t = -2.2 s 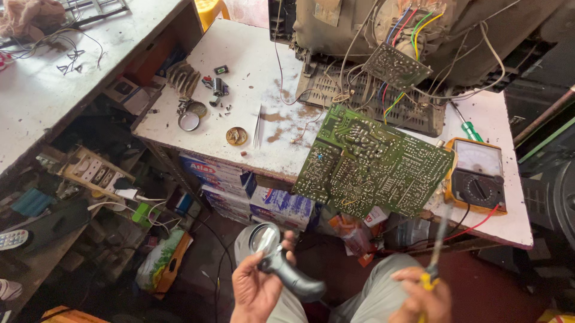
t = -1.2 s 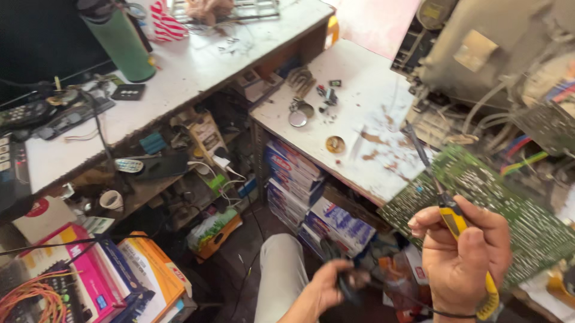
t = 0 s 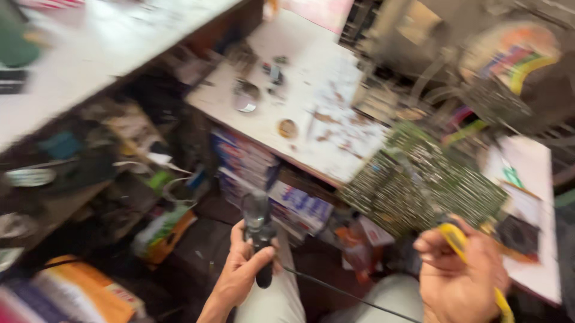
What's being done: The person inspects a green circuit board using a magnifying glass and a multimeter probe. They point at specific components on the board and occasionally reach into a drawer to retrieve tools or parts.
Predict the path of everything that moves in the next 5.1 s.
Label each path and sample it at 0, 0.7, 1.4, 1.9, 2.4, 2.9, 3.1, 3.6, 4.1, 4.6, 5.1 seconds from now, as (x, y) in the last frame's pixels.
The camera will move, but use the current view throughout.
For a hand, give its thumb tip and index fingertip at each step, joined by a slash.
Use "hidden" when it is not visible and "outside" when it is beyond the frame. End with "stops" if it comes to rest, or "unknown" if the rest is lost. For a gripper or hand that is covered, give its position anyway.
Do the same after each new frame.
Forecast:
black magnifying glass: (261, 235) (410, 238) (407, 240) (411, 241) (412, 244) (414, 243) (413, 243) (414, 243) (415, 244) (416, 245) (397, 236)
yellow soldering iron: (454, 235) (499, 309) (477, 215) (491, 244) (454, 294) (447, 284) (445, 282) (449, 282) (448, 283) (453, 287) (480, 307)
left hand: (269, 252)/(257, 222) (401, 251)/(400, 236) (399, 252)/(396, 235) (401, 253)/(400, 235) (403, 255)/(402, 237) (404, 253)/(404, 234) (404, 254)/(404, 235) (406, 254)/(405, 237) (407, 255)/(406, 237) (408, 256)/(406, 237) (391, 250)/(393, 234)
right hand: (482, 245)/(454, 226) outside/(512, 314) (418, 213)/(453, 212) (470, 255)/(475, 239) (445, 292)/(453, 284) (439, 277)/(445, 265) (438, 274)/(443, 262) (441, 275)/(444, 264) (441, 275)/(445, 264) (446, 281)/(451, 271) (498, 306)/(486, 307)

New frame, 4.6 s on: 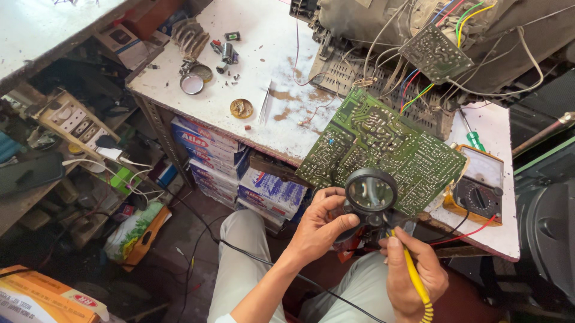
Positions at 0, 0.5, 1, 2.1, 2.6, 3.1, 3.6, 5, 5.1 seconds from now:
black magnifying glass: (365, 209) (348, 204) (364, 208) stops
yellow soldering iron: (401, 246) (437, 264) (446, 273) (394, 247) (392, 246) (394, 248) (393, 247) (465, 282) (444, 266)
left hand: (356, 221)/(356, 203) (342, 217)/(344, 202) (352, 221)/(351, 205) (356, 222)/(356, 205) stops
right hand: (394, 241)/(399, 231) (453, 261)/(442, 263) (457, 279)/(454, 269) (387, 238)/(392, 227) (385, 238)/(393, 228) (388, 239)/(394, 228) (386, 239)/(392, 228) (477, 276)/(459, 277) (462, 266)/(451, 268)

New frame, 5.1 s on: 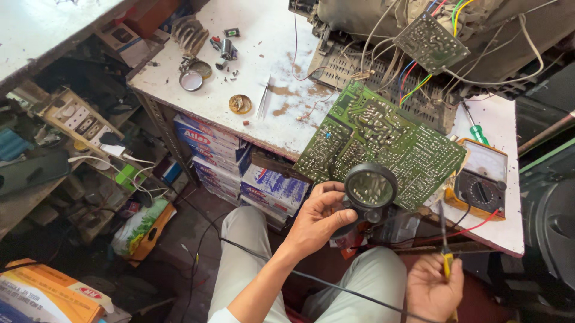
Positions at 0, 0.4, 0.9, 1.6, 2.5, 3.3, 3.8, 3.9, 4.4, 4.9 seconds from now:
yellow soldering iron: (447, 262) (426, 260) (391, 241) stops
right hand: (467, 262)/(455, 264) (423, 256)/(432, 250) (381, 235)/(392, 225) (380, 236)/(390, 225) (381, 235)/(392, 225) (383, 235)/(392, 225) (380, 234)/(390, 223) stops

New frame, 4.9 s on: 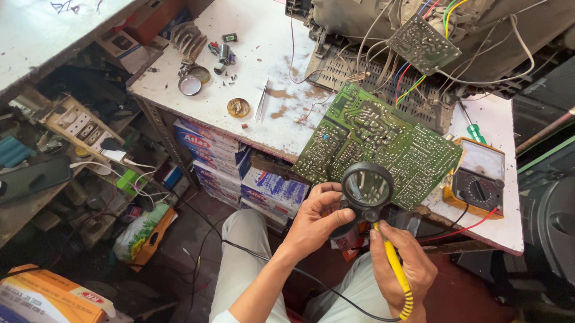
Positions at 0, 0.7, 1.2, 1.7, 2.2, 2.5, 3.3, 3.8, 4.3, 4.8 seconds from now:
black magnifying glass: (361, 204) (360, 206) (363, 206) (363, 206) (318, 204) (229, 254) (157, 209) (188, 219) (201, 220) (199, 223)
yellow soldering iron: (384, 239) (392, 240) (385, 241) (385, 242) (380, 234) (235, 128) (143, 84) (149, 82) stops
wooden tool drawer: (276, 166) (276, 166) (276, 166) (276, 166) (276, 166) (276, 166) (276, 166) (276, 166) (272, 166) (272, 177)
left hand: (352, 215)/(352, 200) (350, 216)/(352, 200) (352, 216)/(353, 201) (353, 216)/(353, 201) (305, 220)/(313, 215) (214, 261)/(227, 253) (157, 220)/(159, 224) (187, 222)/(194, 221) (199, 220)/(207, 220) (197, 223)/(205, 223)
right hand: (375, 233)/(384, 224) (381, 234)/(391, 225) (379, 234)/(388, 225) (378, 235)/(388, 225) (384, 225)/(390, 222) (254, 144)/(265, 137) (171, 102)/(164, 88) (285, 198)/(285, 187) (282, 189)/(287, 174) (278, 215)/(278, 195)

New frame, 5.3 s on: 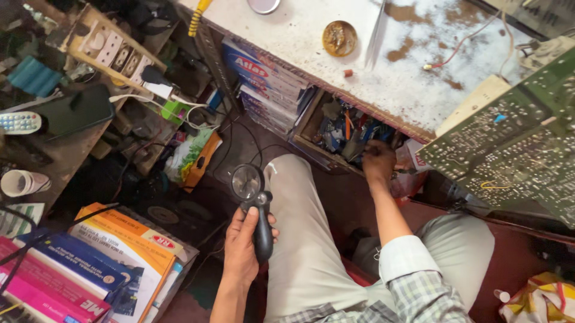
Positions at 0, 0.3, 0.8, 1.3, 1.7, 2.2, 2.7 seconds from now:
black magnifying glass: (256, 206) (260, 209) (297, 184) (342, 192) (395, 198) (427, 187) (427, 182)
orange toothbrush: (348, 126) (348, 126) (361, 144) (386, 240) (568, 224) outside outside
left hand: (252, 209)/(263, 204) (255, 208)/(266, 206) (303, 187)/(304, 187) (370, 203)/(354, 189) (441, 207)/(410, 185) (488, 196)/(444, 184) (490, 188)/(441, 181)
right hand: (368, 150)/(368, 143) (350, 137)/(353, 136) (369, 154)/(362, 163) (392, 258)/(381, 250) (555, 242)/(565, 222) outside outside

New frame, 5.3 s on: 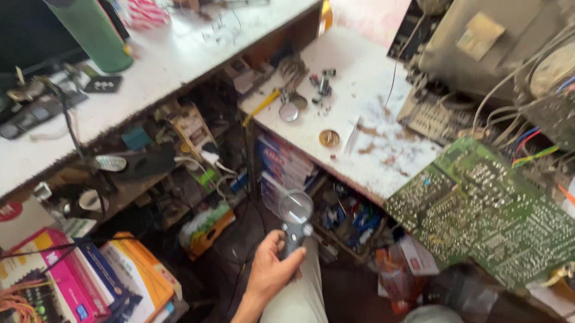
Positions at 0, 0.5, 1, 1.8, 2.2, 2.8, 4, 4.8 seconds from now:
black magnifying glass: (295, 229) (272, 252) (345, 191) (372, 128) (382, 117) (368, 123) stops
wooden tool drawer: (346, 218) (346, 218) (346, 218) (346, 218) (346, 218) (333, 201) (334, 213) (336, 212)
left hand: (303, 249)/(295, 239) (283, 265)/(280, 259) (348, 215)/(337, 200) (385, 152)/(366, 138) (392, 136)/(382, 116) (317, 246)/(312, 242) (321, 243)/(316, 249) (326, 247)/(317, 249)

